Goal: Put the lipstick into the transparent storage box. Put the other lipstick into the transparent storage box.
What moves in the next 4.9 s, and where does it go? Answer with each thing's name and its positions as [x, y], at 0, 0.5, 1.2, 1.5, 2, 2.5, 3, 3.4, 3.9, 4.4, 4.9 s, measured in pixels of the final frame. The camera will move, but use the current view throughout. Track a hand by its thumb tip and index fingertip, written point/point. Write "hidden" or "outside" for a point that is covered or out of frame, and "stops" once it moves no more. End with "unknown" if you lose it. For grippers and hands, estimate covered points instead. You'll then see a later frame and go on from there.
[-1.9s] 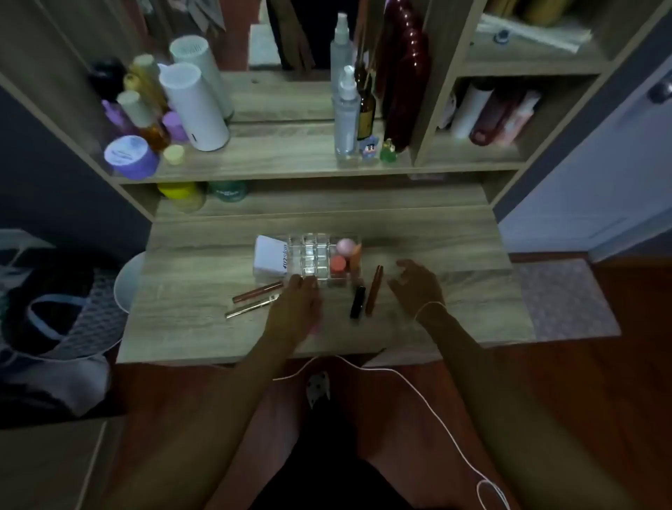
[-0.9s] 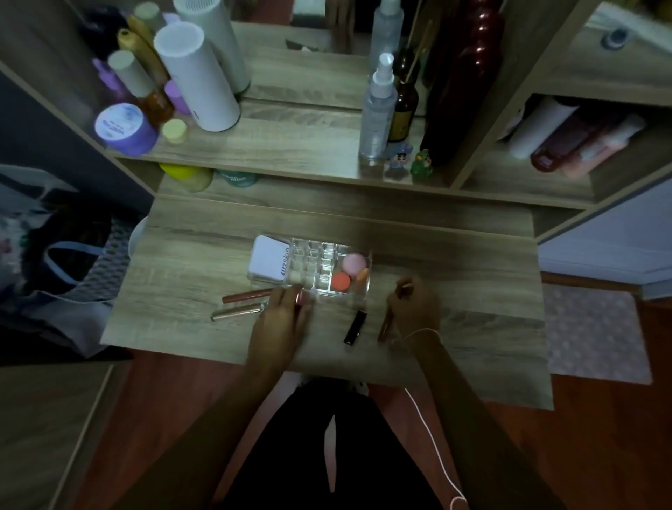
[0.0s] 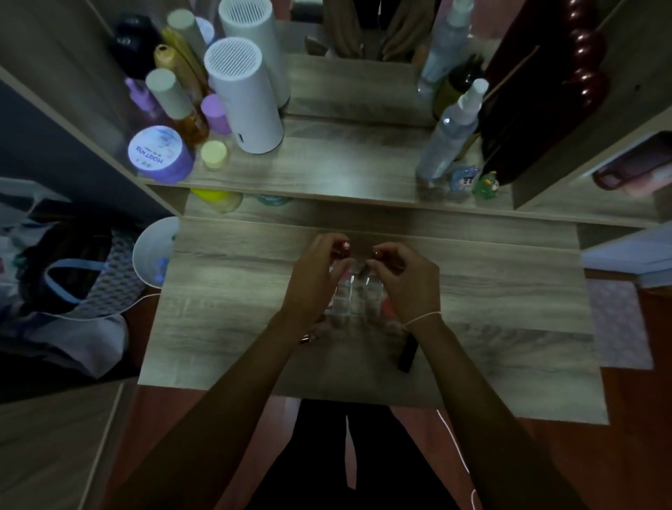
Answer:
slim reddish-brown lipstick: [303, 328] [303, 328] [303, 328] [303, 328] [303, 328] [291, 336] [335, 323] [408, 300] [408, 271] [390, 275] [384, 269]
silver and gold lipstick: [307, 339] [307, 339] [307, 339] [307, 339] [294, 346] [248, 358] [291, 298] [345, 270] [335, 277] [336, 288] [339, 279]
left hand: [352, 260]/[348, 244] [357, 265]/[354, 251] [342, 274]/[327, 248] [291, 309]/[288, 295] [286, 358]/[283, 338] [238, 373]/[238, 354] [282, 316]/[280, 302] [349, 274]/[345, 236] [346, 285]/[336, 260] [347, 286]/[347, 272] [345, 284]/[339, 276]
right hand: [370, 262]/[375, 248] [366, 264]/[369, 249] [375, 265]/[393, 231] [370, 293]/[377, 268] [323, 337]/[316, 327] [305, 333]/[298, 316] [332, 331]/[330, 312] [396, 307]/[400, 264] [401, 283]/[404, 247] [386, 278]/[390, 274] [378, 277]/[384, 270]

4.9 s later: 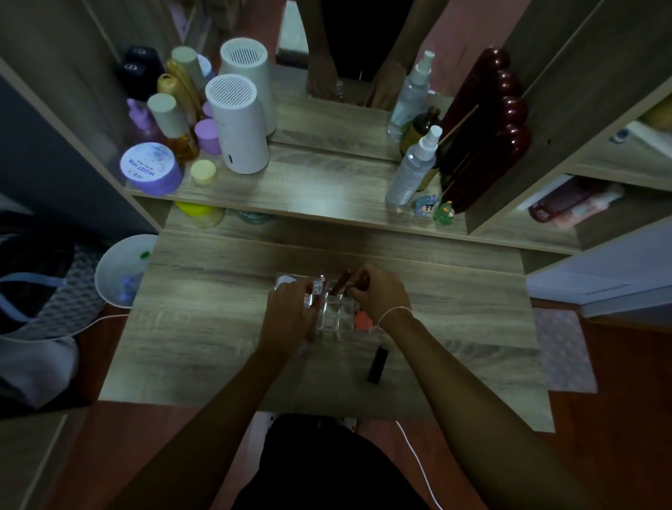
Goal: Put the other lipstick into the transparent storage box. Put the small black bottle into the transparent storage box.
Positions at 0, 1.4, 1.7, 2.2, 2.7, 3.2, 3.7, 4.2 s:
small black bottle: [378, 365] [381, 368] [386, 361] [359, 321] [341, 307] [334, 303] stops
left hand: [321, 297]/[315, 290] [341, 371]/[342, 344] [339, 375]/[329, 343] [330, 369]/[316, 336] [322, 372]/[313, 334] [323, 370]/[311, 334] [324, 369]/[311, 333] [316, 365]/[315, 336]
right hand: [351, 291]/[356, 285] [368, 365]/[391, 355] [376, 369]/[387, 358] [351, 327]/[357, 316] [340, 310]/[344, 303] [335, 304]/[338, 294] [329, 307]/[335, 297] [354, 297]/[354, 282]

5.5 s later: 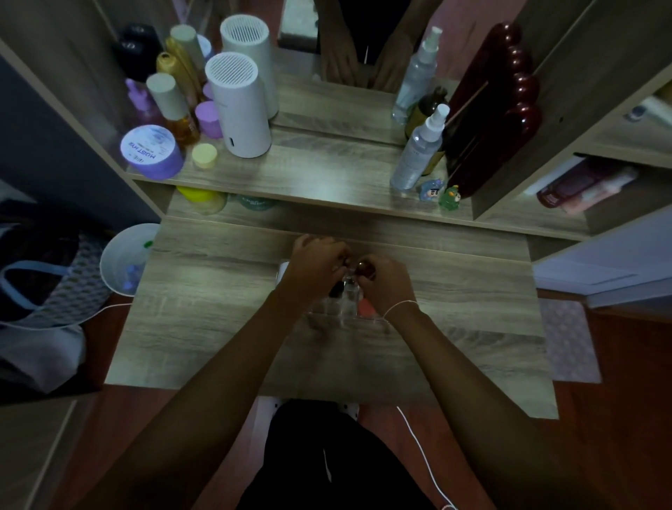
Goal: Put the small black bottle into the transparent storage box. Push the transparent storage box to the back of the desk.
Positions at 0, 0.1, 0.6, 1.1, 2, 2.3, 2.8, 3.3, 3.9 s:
transparent storage box: [336, 300] [336, 300] [336, 300] [336, 300] [334, 293] [345, 291] [398, 287] [441, 279] [453, 270]
pink lipstick: [324, 269] [324, 269] [324, 269] [324, 269] [324, 267] [333, 266] [385, 262] [426, 256] [438, 248]
slim brown lipstick: [344, 270] [344, 270] [344, 270] [344, 270] [341, 272] [351, 270] [402, 267] [446, 259] [458, 251]
slim reddish-brown lipstick: [361, 269] [362, 269] [359, 272] [356, 274] [355, 274] [365, 272] [418, 268] [461, 261] [473, 252]
silver and gold lipstick: [323, 282] [323, 282] [323, 282] [323, 282] [323, 283] [334, 281] [390, 275] [433, 269] [446, 259]
small black bottle: [337, 289] [337, 289] [337, 289] [337, 289] [337, 289] [347, 287] [401, 283] [445, 278] [457, 268]
left hand: [346, 264]/[348, 255] [348, 264]/[350, 253] [351, 267]/[351, 250] [293, 276]/[286, 248] [286, 338]/[273, 304] [293, 338]/[283, 302] [349, 327]/[342, 295] [388, 320]/[389, 286] [403, 310]/[403, 275]
right hand: [359, 278]/[357, 268] [359, 277]/[358, 267] [361, 279]/[363, 262] [408, 297]/[409, 289] [363, 348]/[390, 316] [376, 344]/[401, 314] [435, 332]/[452, 310] [476, 321]/[492, 301] [488, 311]/[502, 290]

